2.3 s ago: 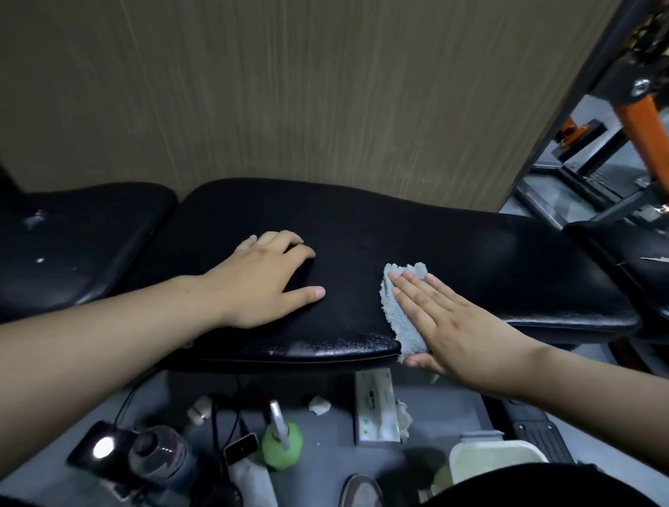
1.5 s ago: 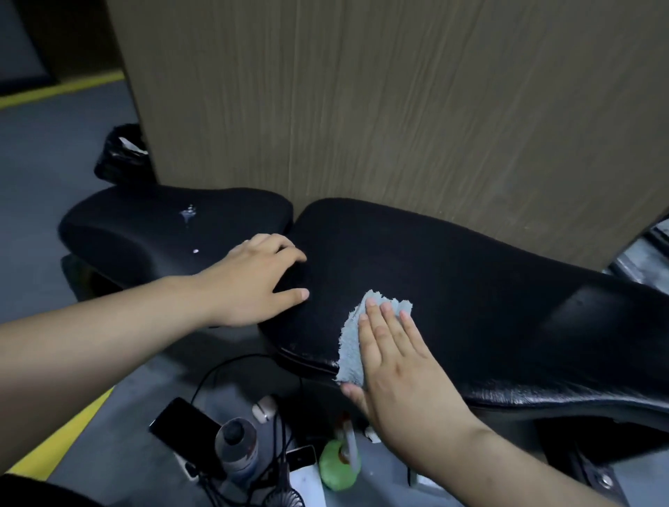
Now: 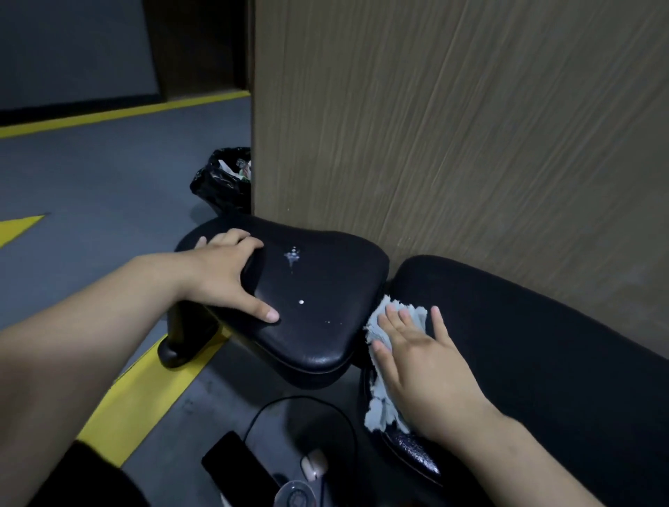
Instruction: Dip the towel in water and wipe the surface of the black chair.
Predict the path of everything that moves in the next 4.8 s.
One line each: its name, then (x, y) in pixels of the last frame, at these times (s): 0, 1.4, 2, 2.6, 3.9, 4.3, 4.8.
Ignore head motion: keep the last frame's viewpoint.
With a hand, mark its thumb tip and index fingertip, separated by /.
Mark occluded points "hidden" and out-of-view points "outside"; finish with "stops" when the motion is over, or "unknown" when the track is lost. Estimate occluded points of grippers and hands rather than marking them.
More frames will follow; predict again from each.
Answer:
light blue towel: (389, 361) (381, 367) (334, 265) (344, 252) (295, 245) (297, 246) (327, 290)
left hand: (280, 316)/(264, 242) (276, 321)/(260, 241) (277, 312)/(268, 237) (277, 310)/(267, 239) (240, 270)/(243, 228) stops
right hand: (378, 337)/(378, 306) (370, 336)/(374, 321) (312, 270)/(330, 243) (327, 258)/(346, 237) (287, 248)/(297, 223) (292, 251)/(298, 225) (322, 293)/(331, 265)

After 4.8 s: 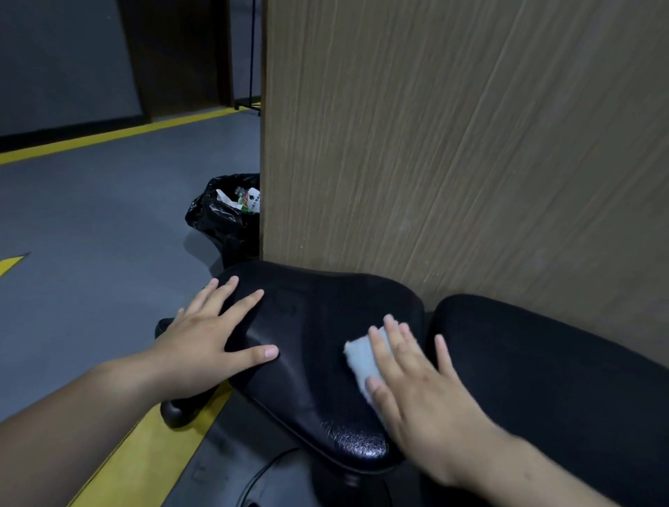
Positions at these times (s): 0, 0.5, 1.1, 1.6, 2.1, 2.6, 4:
light blue towel: (374, 361) (385, 322) (385, 323) (359, 283) (271, 266) hidden (297, 387)
left hand: (274, 349)/(264, 289) (276, 348)/(264, 288) (278, 348)/(264, 285) (276, 345)/(263, 281) (260, 363)/(237, 273) (211, 360)/(187, 274) (216, 416)/(217, 288)
right hand: (373, 371)/(371, 326) (382, 332)/(387, 295) (383, 330)/(394, 299) (355, 285)/(366, 268) (246, 279)/(278, 267) (188, 276)/(208, 291) (295, 409)/(311, 358)

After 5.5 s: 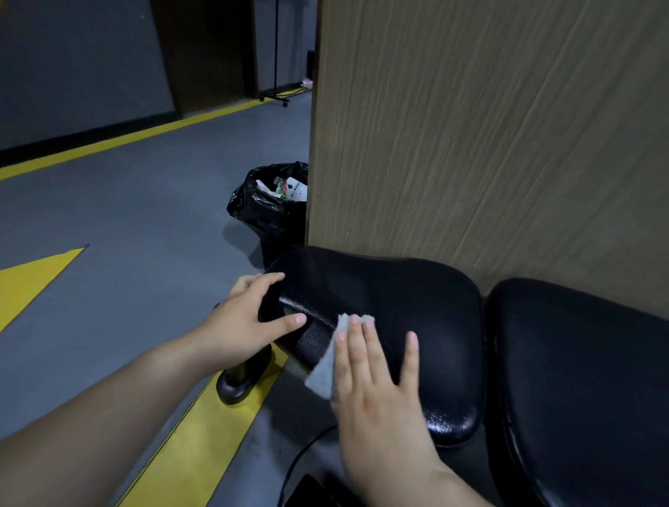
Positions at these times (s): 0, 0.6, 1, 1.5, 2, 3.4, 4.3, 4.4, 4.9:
light blue towel: (337, 358) (456, 376) (326, 299) (377, 335) (453, 384) (459, 390) (409, 307) (414, 310) (478, 331)
left hand: (302, 313)/(284, 270) (305, 320)/(285, 271) (304, 321)/(285, 270) (309, 321)/(286, 272) (406, 320)/(383, 293) (462, 373)/(443, 355) (353, 273)/(363, 257) (363, 274)/(364, 256) (484, 307)/(449, 253)
right hand: (340, 388)/(355, 321) (434, 358)/(443, 303) (312, 291)/(331, 253) (365, 321)/(382, 278) (451, 343)/(443, 328) (487, 380)/(488, 375) (445, 292)/(446, 271) (446, 293)/(448, 262) (529, 315)/(522, 264)

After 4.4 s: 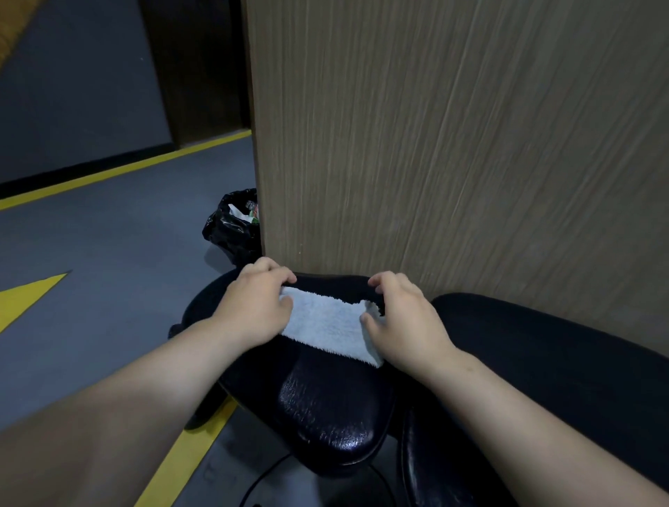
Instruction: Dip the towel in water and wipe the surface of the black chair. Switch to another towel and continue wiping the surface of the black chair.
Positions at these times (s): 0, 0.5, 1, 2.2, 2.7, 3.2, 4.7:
light blue towel: (328, 325) (349, 343) (349, 343) hidden hidden hidden hidden
left hand: (290, 291)/(295, 274) (369, 319)/(357, 268) (596, 465)/(525, 337) outside outside outside unknown
right hand: (365, 309)/(371, 278) (411, 327)/(419, 277) outside unknown

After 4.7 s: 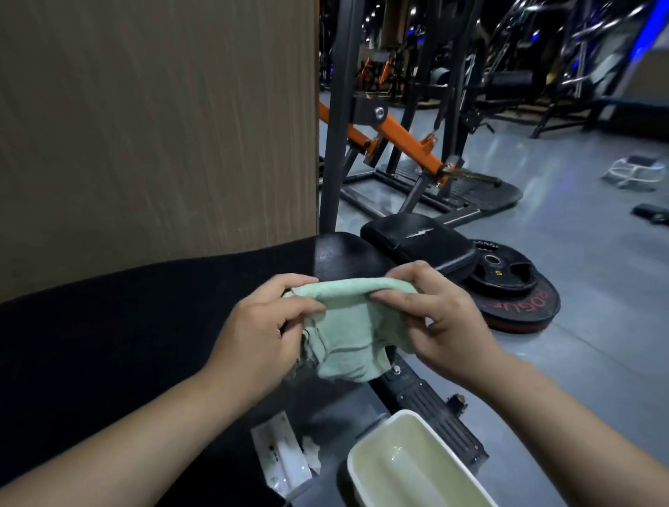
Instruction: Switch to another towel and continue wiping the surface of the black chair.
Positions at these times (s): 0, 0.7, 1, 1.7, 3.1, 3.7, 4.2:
light green towel: (350, 326) (317, 280) (318, 278) (321, 279) (341, 275) (420, 248) (406, 244)
left hand: (296, 313)/(322, 309) (302, 281)/(297, 260) (307, 283)/(300, 264) (293, 288)/(266, 248) (310, 296)/(290, 261) (370, 268)/(353, 246) (390, 277)/(377, 248)
right hand: (398, 303)/(372, 291) (338, 252)/(321, 251) (338, 254)/(323, 258) (298, 268)/(317, 243) (323, 270)/(332, 246) (422, 244)/(419, 225) (388, 240)/(396, 220)

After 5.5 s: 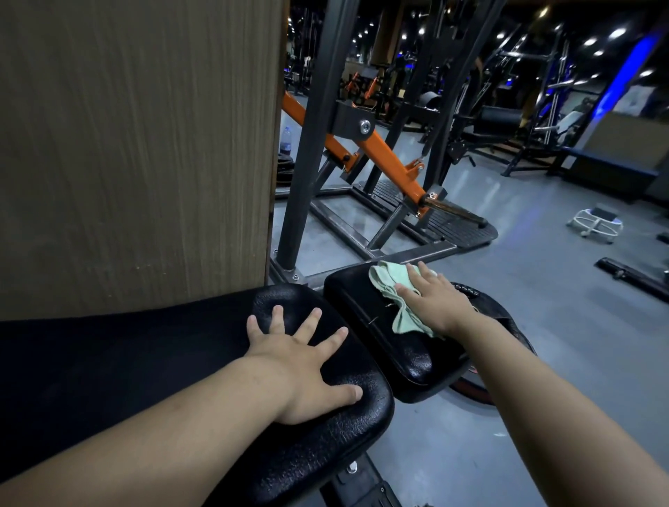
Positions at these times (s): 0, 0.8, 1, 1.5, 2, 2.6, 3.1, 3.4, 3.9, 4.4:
light green towel: (405, 297) (410, 359) (414, 361) (439, 343) (433, 350) (444, 337) (411, 291) (384, 275) (353, 279) (387, 306)
right hand: (396, 282)/(408, 263) (395, 363)/(400, 321) (413, 352)/(405, 320) (444, 331)/(434, 302) (424, 325)/(448, 329) (421, 318)/(444, 297) (415, 283)/(424, 283) (385, 264)/(390, 270) (324, 277)/(328, 283) (352, 308)/(348, 274)

